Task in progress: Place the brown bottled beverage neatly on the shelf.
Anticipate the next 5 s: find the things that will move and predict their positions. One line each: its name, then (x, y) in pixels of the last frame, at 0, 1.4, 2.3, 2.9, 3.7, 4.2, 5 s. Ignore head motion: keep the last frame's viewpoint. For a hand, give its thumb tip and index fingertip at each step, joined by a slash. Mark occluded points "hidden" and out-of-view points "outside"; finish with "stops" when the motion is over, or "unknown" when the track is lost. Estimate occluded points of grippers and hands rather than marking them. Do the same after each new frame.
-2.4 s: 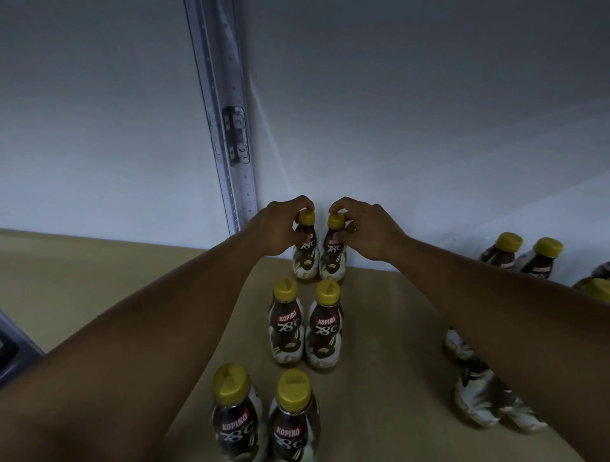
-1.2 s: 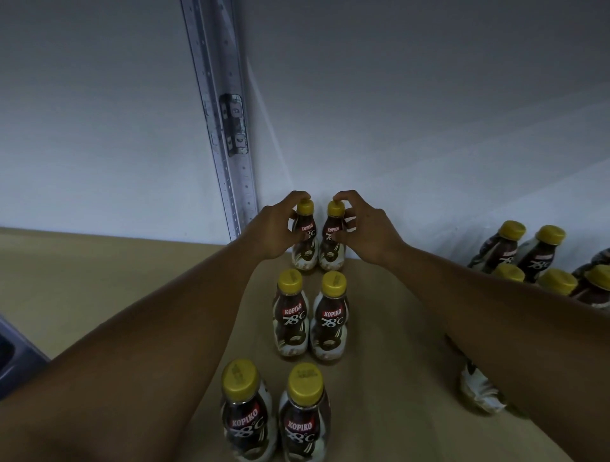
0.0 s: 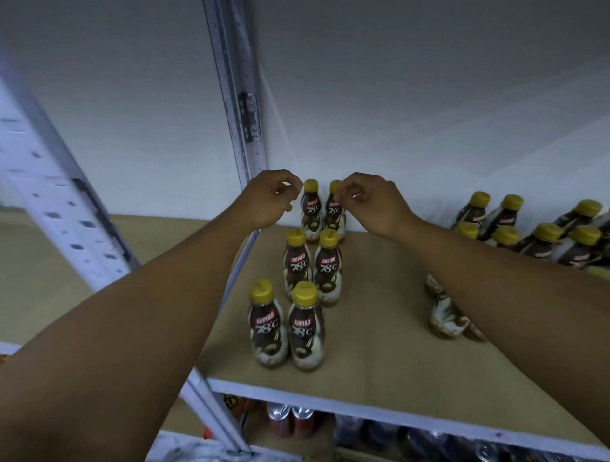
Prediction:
brown Kopiko bottle with yellow cap: (296, 263) (298, 248) (297, 251) stops
brown Kopiko bottle with yellow cap: (328, 267) (326, 249) (326, 252) stops
brown Kopiko bottle with yellow cap: (450, 314) (450, 314) (450, 314) (450, 314) (450, 314) (450, 314) (486, 308)
brown Kopiko bottle with yellow cap: (512, 293) (512, 293) (512, 293) (512, 293) (512, 293) (512, 293) (516, 307)
left hand: (295, 187)/(302, 190) (299, 246)/(301, 213) (300, 252)/(302, 214) (299, 251)/(303, 214) (290, 223)/(290, 201) (382, 215)/(388, 219) (488, 299)/(484, 252)
right hand: (336, 195)/(338, 194) (322, 247)/(323, 212) (322, 252)/(325, 214) (323, 254)/(326, 215) (336, 239)/(341, 212) (461, 220)/(468, 227) (514, 299)/(518, 253)

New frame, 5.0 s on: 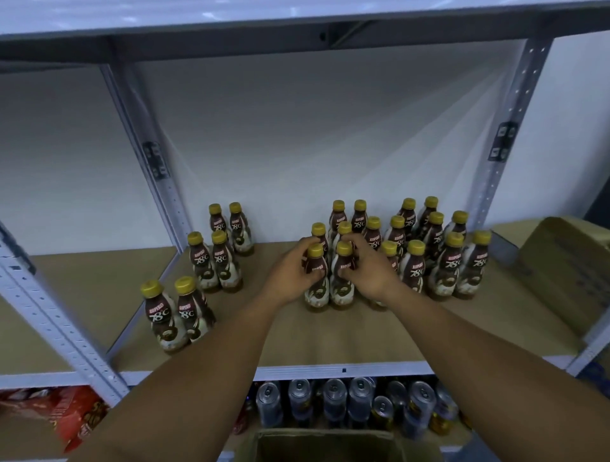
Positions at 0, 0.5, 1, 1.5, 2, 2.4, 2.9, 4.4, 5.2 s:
brown Kopiko bottle with yellow cap: (316, 277) (312, 280) (304, 297) (301, 312) (299, 316) (299, 314) stops
brown Kopiko bottle with yellow cap: (342, 275) (339, 279) (332, 295) (332, 311) (330, 315) (328, 313) (327, 314) (325, 305) (325, 305)
brown Kopiko bottle with yellow cap: (387, 259) (387, 259) (387, 259) (387, 259) (387, 259) (387, 259) (387, 259) (387, 259) (389, 275)
left hand: (325, 273)/(321, 241) (319, 275)/(317, 243) (309, 290)/(307, 255) (305, 306)/(304, 268) (306, 312)/(301, 272) (306, 308)/(297, 269) (307, 310)/(292, 266) (324, 249)/(316, 230) (397, 275)/(386, 236)
right hand: (340, 270)/(342, 239) (335, 275)/(337, 242) (328, 290)/(330, 254) (326, 305)/(330, 267) (323, 311)/(329, 271) (322, 309)/(328, 270) (320, 306)/(328, 265) (376, 276)/(376, 262) (414, 269)/(413, 233)

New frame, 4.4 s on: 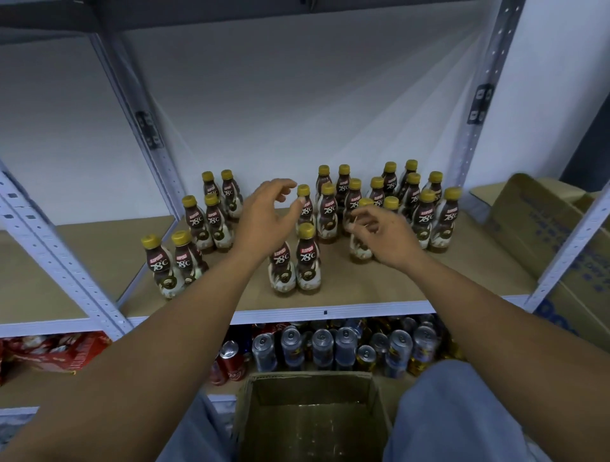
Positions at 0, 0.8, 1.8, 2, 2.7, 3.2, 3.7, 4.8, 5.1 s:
brown Kopiko bottle with yellow cap: (361, 233) (363, 230) (367, 241) (371, 245) (373, 253) (371, 253) (368, 253) (357, 270) (357, 270)
brown Kopiko bottle with yellow cap: (390, 208) (393, 226) (407, 238) (413, 243) (420, 252) (420, 251) (422, 252) (428, 253) (428, 253)
left hand: (300, 198)/(294, 183) (373, 228)/(364, 194) (382, 242)/(377, 202) (387, 246)/(381, 206) (391, 253)/(387, 212) (393, 254)/(388, 213) (394, 254)/(389, 214) (431, 211)/(430, 191) (433, 211)/(433, 192)
right hand: (350, 225)/(351, 214) (388, 222)/(388, 190) (401, 236)/(404, 204) (405, 241)/(407, 207) (412, 249)/(415, 212) (412, 250)/(416, 214) (413, 251)/(417, 215) (447, 211)/(451, 188) (451, 214)/(457, 190)

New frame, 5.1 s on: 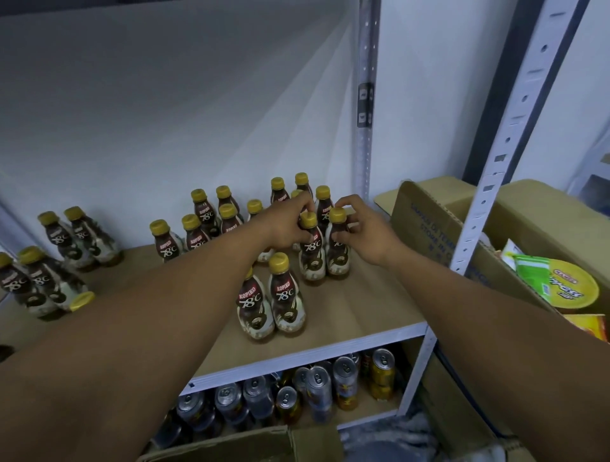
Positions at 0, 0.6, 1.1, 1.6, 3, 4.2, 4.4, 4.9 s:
brown Kopiko bottle with yellow cap: (311, 248) (342, 264) (356, 279) stops
brown Kopiko bottle with yellow cap: (337, 244) (371, 260) (388, 276) stops
brown Kopiko bottle with yellow cap: (297, 195) (297, 195) (297, 195) (297, 195) hidden (301, 223) (306, 223) (326, 226)
brown Kopiko bottle with yellow cap: (324, 205) (324, 205) (324, 205) (324, 205) hidden (323, 216) (327, 217) (349, 220)
left hand: (313, 237)/(312, 214) (345, 253)/(344, 226) (359, 267)/(357, 238) (363, 282)/(358, 231) (352, 203)/(348, 203) (305, 212)/(301, 192) (308, 213)/(305, 194) (329, 215)/(326, 196)
right hand: (334, 237)/(335, 210) (369, 248)/(369, 219) (388, 263)/(387, 230) (389, 275)/(394, 229) (375, 194)/(370, 194) (323, 210)/(322, 186) (329, 211)/(328, 184) (349, 215)/(350, 188)

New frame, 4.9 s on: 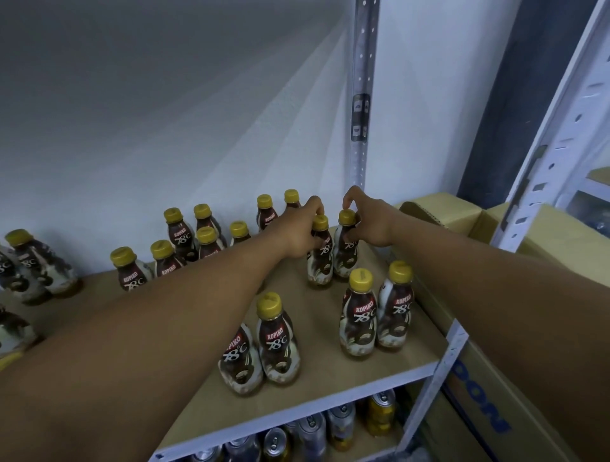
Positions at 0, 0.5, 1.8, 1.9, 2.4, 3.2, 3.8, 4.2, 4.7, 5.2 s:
brown Kopiko bottle with yellow cap: (346, 245) (357, 247) (359, 247) (358, 248) (355, 247) (327, 245) stops
brown Kopiko bottle with yellow cap: (210, 243) (210, 243) (210, 243) (210, 243) (210, 243) (210, 243) (210, 243) (230, 264) (228, 266) (236, 271)
brown Kopiko bottle with yellow cap: (241, 234) (241, 234) (241, 234) (241, 234) (241, 234) (241, 234) (241, 234) (237, 259) (239, 259) (249, 265)
left hand: (325, 239)/(320, 217) (330, 245)/(328, 220) (331, 247)/(329, 220) (331, 247)/(329, 220) (328, 245)/(326, 219) (296, 214)/(291, 206) (213, 230)/(210, 216) (210, 245)/(210, 222) (213, 250)/(211, 228) (222, 255)/(220, 232)
right hand: (347, 238)/(347, 208) (355, 242)/(355, 212) (356, 244)/(355, 214) (356, 244)/(355, 214) (352, 244)/(352, 214) (329, 200)/(335, 194) (240, 217)/(246, 212) (239, 244)/(240, 223) (238, 246)/(239, 222) (248, 251)/(249, 228)

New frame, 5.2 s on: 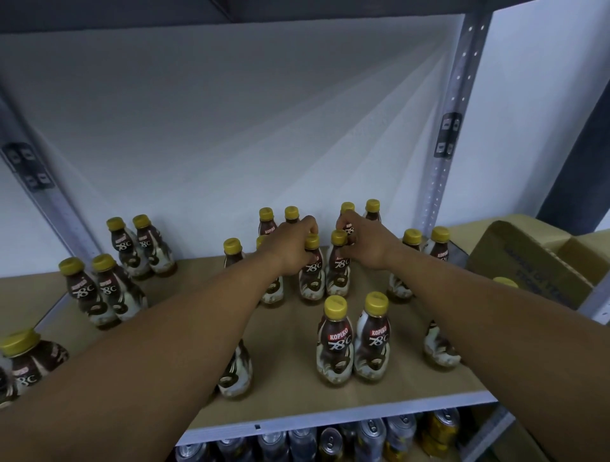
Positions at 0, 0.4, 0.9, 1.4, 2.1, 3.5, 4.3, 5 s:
brown Kopiko bottle with yellow cap: (337, 266) (348, 272) (347, 272) (347, 272) (349, 272) (343, 273) stops
left hand: (315, 254)/(313, 233) (324, 263)/(320, 238) (323, 267)/(321, 238) (324, 272)/(323, 238) (326, 271)/(323, 237) (325, 260)/(319, 227) (237, 238)/(236, 228) (237, 267)/(236, 241)
right hand: (337, 253)/(340, 232) (350, 257)/(350, 234) (348, 265)/(349, 235) (349, 265)/(348, 235) (348, 267)/(347, 234) (342, 251)/(349, 229) (258, 237)/(264, 223) (263, 262)/(264, 231)

